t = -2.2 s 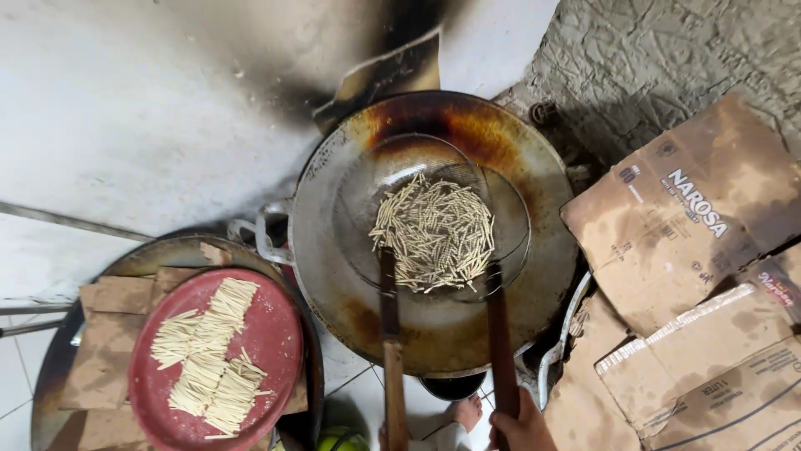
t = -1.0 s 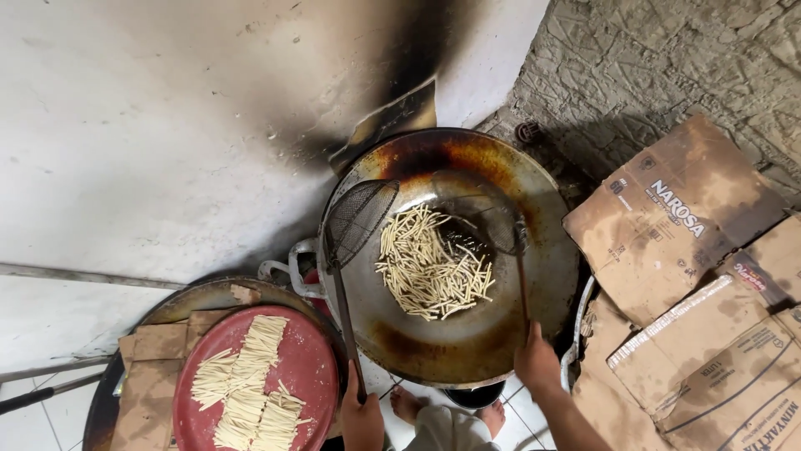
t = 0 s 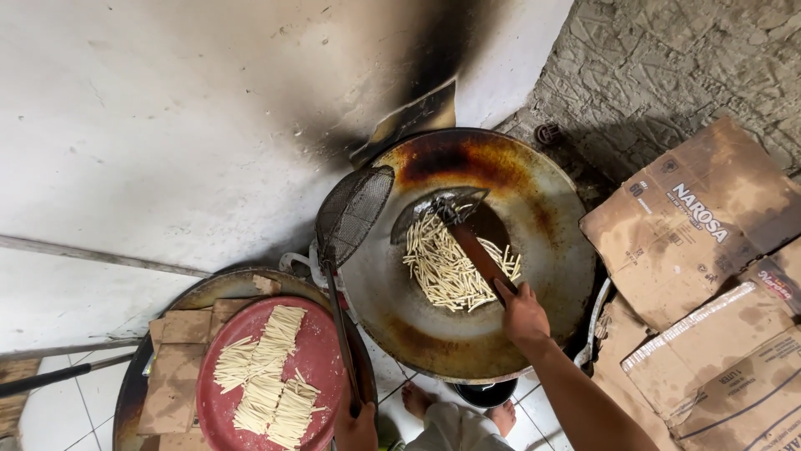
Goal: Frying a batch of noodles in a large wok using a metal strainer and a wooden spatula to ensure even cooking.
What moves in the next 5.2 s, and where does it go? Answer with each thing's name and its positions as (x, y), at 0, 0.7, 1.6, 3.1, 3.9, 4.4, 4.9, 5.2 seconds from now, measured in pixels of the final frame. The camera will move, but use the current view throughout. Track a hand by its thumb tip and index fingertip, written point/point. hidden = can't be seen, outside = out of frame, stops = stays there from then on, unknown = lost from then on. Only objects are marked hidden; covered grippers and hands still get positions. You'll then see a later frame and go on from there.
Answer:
wire mesh strainer with dark handle: (337, 241) (345, 251) (341, 253) (358, 253) (336, 254) (343, 281) (339, 285) (338, 272)
wire mesh strainer with brown wooden handle: (454, 223) (501, 262) (511, 255) (470, 281) (458, 290) (486, 324) (477, 327) (476, 281)
batch of frying noodle sticks: (453, 264) (453, 268) (459, 260) (429, 250) (434, 289) (455, 277) (446, 266) (456, 251)
left hand: (368, 403)/(345, 372) (369, 407)/(347, 371) (361, 409)/(339, 373) (375, 388)/(359, 353) (359, 399)/(340, 358) (367, 430)/(347, 384) (363, 445)/(343, 398) (357, 441)/(337, 389)
right hand: (518, 311)/(498, 278) (534, 372)/(529, 332) (528, 353)/(531, 313) (471, 334)/(470, 336) (514, 438)/(507, 397) outside/(567, 442) outside/(536, 420) (516, 396)/(512, 353)

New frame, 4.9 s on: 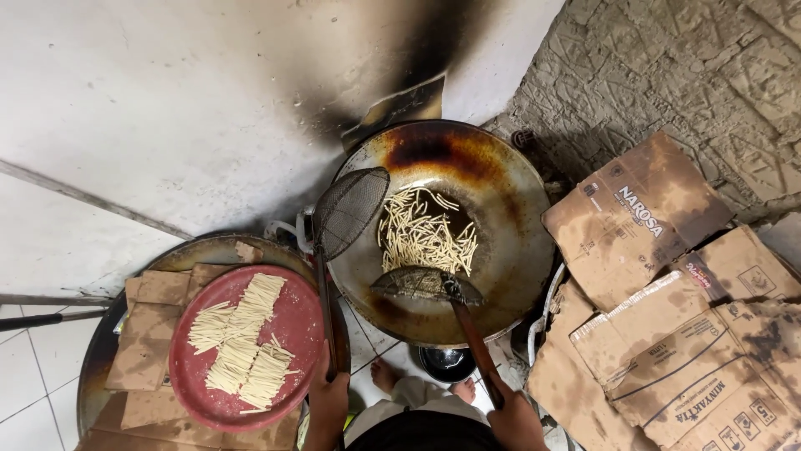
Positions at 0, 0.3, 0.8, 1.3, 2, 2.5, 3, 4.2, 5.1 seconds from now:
wire mesh strainer with dark handle: (329, 238) (330, 225) (326, 224) (328, 233) (323, 234) (326, 229) (349, 218) (335, 228) (326, 218)
wire mesh strainer with brown wooden handle: (448, 291) (450, 251) (466, 239) (460, 240) (482, 213) (474, 190) (485, 255) (443, 265) (449, 231)
batch of frying noodle sticks: (424, 234) (434, 223) (433, 232) (431, 237) (428, 237) (430, 235) (443, 239) (442, 238) (429, 238)
left hand: (342, 377)/(325, 339) (337, 370)/(321, 330) (333, 374)/(316, 333) (333, 377)/(316, 336) (326, 383)/(310, 346) (332, 376)/(315, 340) (355, 365)/(347, 358) (347, 400)/(343, 394) (326, 391)/(323, 376)
right hand: (501, 415)/(493, 371) (477, 349)/(476, 316) (482, 328)/(486, 299) (465, 331)/(480, 305) (491, 308)/(499, 279) (485, 297)/(493, 264) (517, 372)/(521, 365) (458, 346)/(465, 349) (461, 312)/(468, 311)

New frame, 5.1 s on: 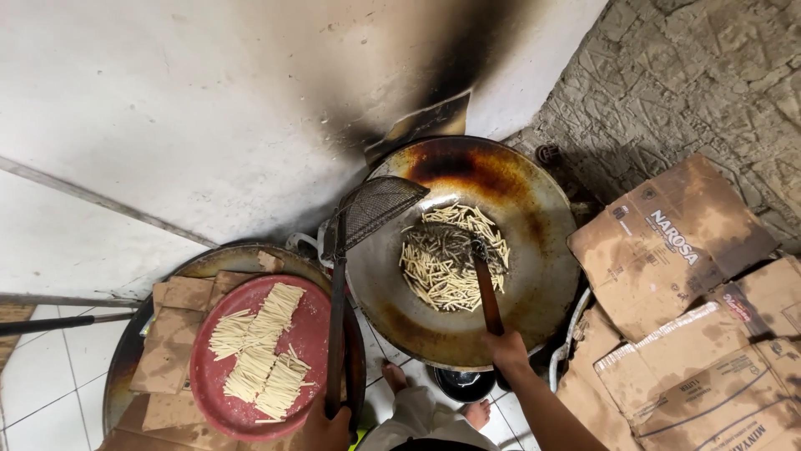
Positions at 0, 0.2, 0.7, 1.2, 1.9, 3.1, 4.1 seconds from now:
wire mesh strainer with dark handle: (349, 236) (350, 239) (363, 238) (368, 239) (350, 230) (356, 221) (366, 225)
wire mesh strainer with brown wooden handle: (473, 252) (494, 245) (507, 263) (508, 277) (484, 250) (469, 201) (506, 244)
batch of frying noodle sticks: (452, 258) (451, 262) (458, 252) (461, 256) (459, 254) (446, 253) (447, 242)
left hand: (344, 413)/(341, 396) (347, 408)/(341, 386) (360, 406)/(354, 395) (368, 405)/(366, 399) (350, 404)/(351, 388) (342, 384)/(340, 377) (357, 382)/(358, 381)
right hand: (483, 337)/(490, 335) (498, 336)/(508, 327) (518, 346)/(523, 350) (514, 378)/(526, 366) (470, 308)/(470, 312) (495, 282)/(503, 271) (528, 351)/(536, 331)

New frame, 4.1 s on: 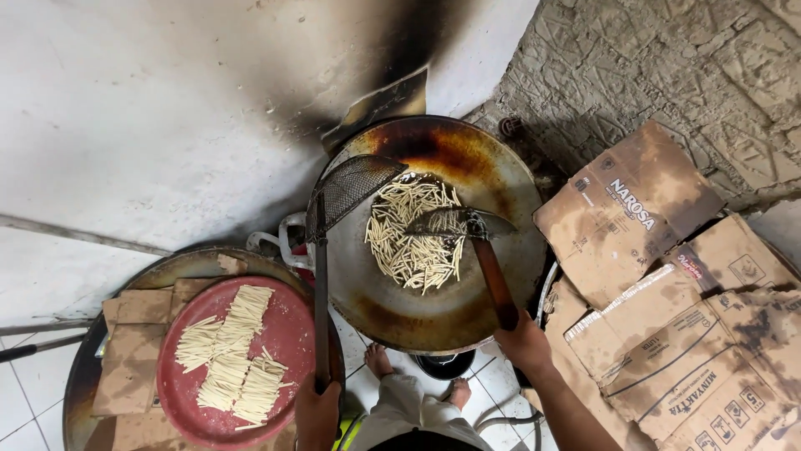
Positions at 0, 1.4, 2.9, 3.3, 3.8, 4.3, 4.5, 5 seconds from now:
wire mesh strainer with dark handle: (328, 223) (313, 237) (309, 228) (318, 246) (324, 265) (333, 271) (330, 270) (318, 254)
wire mesh strainer with brown wooden handle: (473, 231) (448, 273) (487, 211) (497, 235) (493, 218) (457, 203) (454, 229) (476, 218)
batch of frying noodle sticks: (414, 233) (425, 252) (420, 243) (433, 254) (443, 251) (445, 256) (451, 255) (441, 256)
left hand: (333, 387)/(334, 386) (328, 407)/(329, 396) (317, 403)/(314, 394) (346, 422)/(340, 414) (370, 440)/(361, 432) (385, 450)/(378, 442) (379, 450)/outside (351, 432)/(344, 422)
right hand: (501, 336)/(508, 314) (471, 357)/(478, 358) (480, 281)/(481, 289) (504, 316)/(513, 308) (493, 278)/(503, 280) (494, 285)/(496, 265) (507, 306)/(507, 291) (509, 312)/(510, 297)

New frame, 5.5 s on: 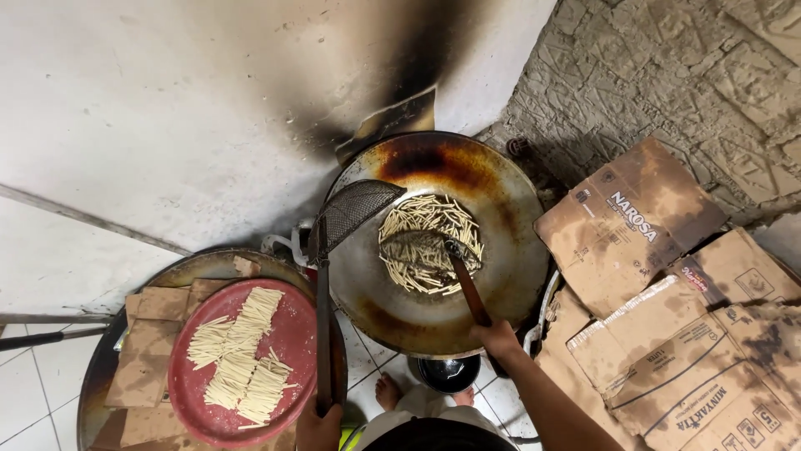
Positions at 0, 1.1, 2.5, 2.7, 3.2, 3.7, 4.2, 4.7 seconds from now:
wire mesh strainer with dark handle: (330, 241) (331, 235) (339, 204) (343, 176) (339, 225) (339, 276) (338, 281) (343, 285)
wire mesh strainer with brown wooden handle: (448, 253) (472, 249) (487, 263) (536, 251) (513, 270) (510, 319) (511, 315) (510, 311)
left hand: (337, 409)/(334, 407) (335, 401)/(330, 397) (349, 392)/(349, 387) (334, 371)/(331, 388) (340, 395)/(341, 402) (331, 432)/(330, 439) (328, 430)/(328, 438) (332, 428)/(324, 436)
right hand: (471, 334)/(476, 321) (487, 326)/(494, 318) (538, 423)/(547, 392) (551, 429)/(568, 418) (541, 428)/(535, 406) outside outside outside

